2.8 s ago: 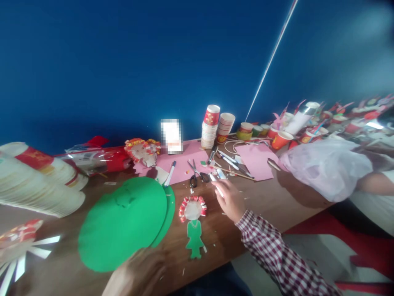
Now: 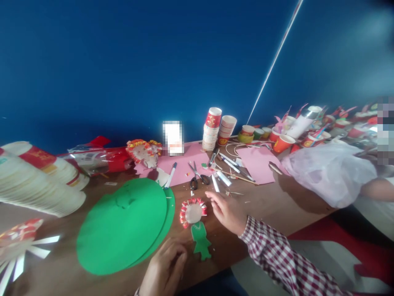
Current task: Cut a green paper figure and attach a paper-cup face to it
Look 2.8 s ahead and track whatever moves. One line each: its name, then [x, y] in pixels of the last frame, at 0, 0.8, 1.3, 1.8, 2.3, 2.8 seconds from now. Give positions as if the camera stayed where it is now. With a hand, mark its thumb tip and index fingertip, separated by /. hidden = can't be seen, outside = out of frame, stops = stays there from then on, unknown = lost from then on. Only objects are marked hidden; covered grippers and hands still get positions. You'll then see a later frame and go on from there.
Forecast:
white marker with dark blue cap: [171, 174] [169, 179] [164, 187] [206, 239] [205, 230] [203, 233]
left hand: [184, 257]/[188, 259] [179, 252]/[179, 262] [178, 252]/[179, 262] [186, 264]/[185, 240] [188, 248]/[189, 241] [189, 249]/[189, 241]
right hand: [216, 203]/[205, 194] [172, 173]/[171, 175] [176, 181]/[174, 179] [197, 246]/[194, 241] [202, 229]/[199, 232] [199, 232]/[198, 235]

